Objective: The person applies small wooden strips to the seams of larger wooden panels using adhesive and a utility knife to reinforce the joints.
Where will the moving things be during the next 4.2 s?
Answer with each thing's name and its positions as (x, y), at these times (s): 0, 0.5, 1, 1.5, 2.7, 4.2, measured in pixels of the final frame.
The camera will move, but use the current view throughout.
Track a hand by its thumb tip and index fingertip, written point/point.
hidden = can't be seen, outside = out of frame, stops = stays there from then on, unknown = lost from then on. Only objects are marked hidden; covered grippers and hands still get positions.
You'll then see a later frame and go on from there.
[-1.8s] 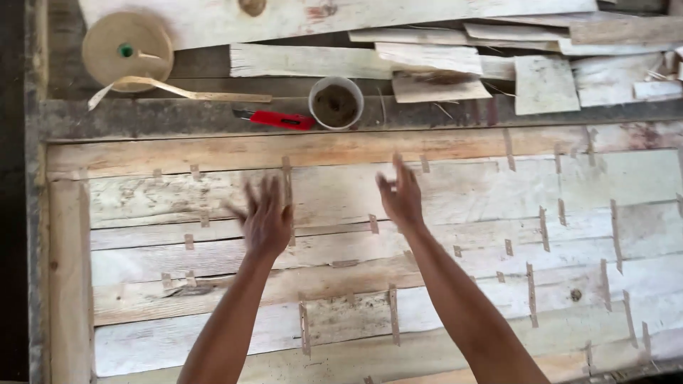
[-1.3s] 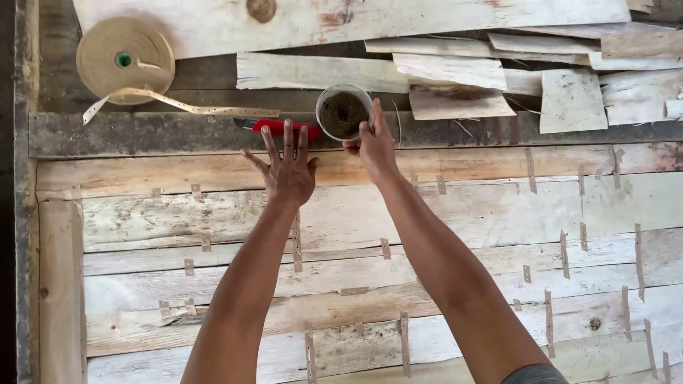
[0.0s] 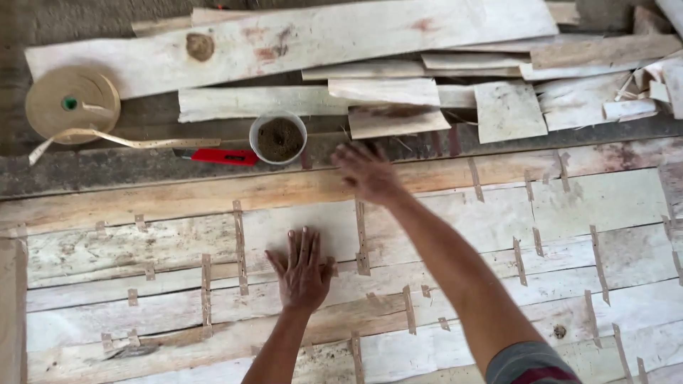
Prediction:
left hand: (332, 261)/(317, 232) (335, 260)/(319, 232) outside/(291, 369) outside outside outside
right hand: (335, 178)/(330, 154) (411, 159)/(429, 136) outside/(469, 362) outside outside outside

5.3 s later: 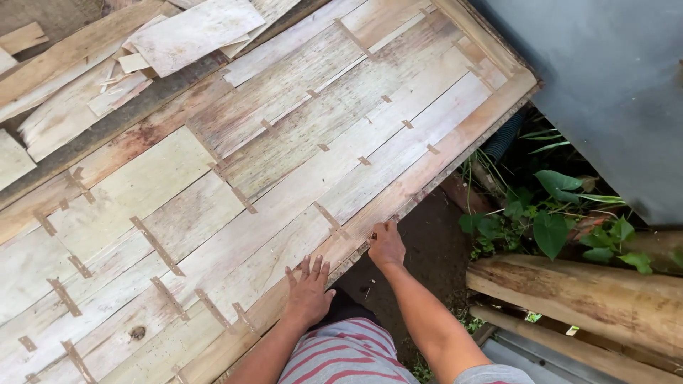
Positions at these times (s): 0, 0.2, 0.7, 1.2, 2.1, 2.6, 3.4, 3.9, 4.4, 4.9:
large taped wood veneer sheet: (79, 315) (79, 315) (79, 315) (79, 315) (80, 319) (76, 322) (77, 323) (53, 338) (66, 330) (36, 357)
left hand: (334, 289)/(327, 262) (337, 290)/(329, 264) (308, 311)/(293, 288) (272, 327)/(269, 324) (240, 337)/(245, 334) (213, 354)/(213, 340) outside/(189, 370) outside outside outside
right hand: (369, 240)/(373, 232) (376, 241)/(372, 241) (386, 254)/(390, 251) (369, 243)/(366, 247) (362, 235)/(360, 236) (365, 234)/(367, 239) (305, 278)/(302, 275) (306, 278)/(302, 286) (254, 358)/(264, 330) outside

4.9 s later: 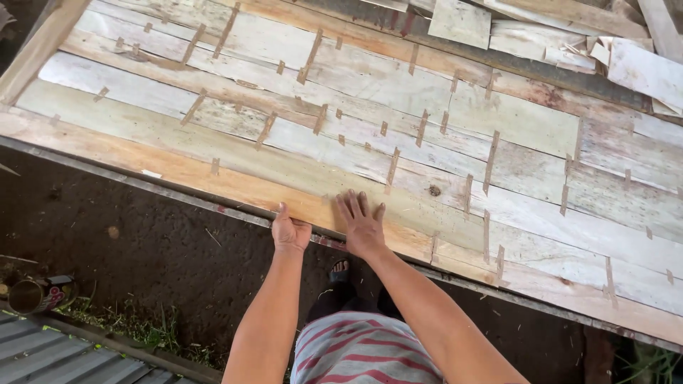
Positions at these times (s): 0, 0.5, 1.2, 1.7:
left hand: (282, 204)/(289, 199) (282, 203)/(289, 199) (282, 219)/(281, 214) (299, 223)/(293, 223)
right hand: (347, 233)/(336, 198) (359, 233)/(341, 199) (351, 244)/(347, 220) (369, 258)/(366, 230)

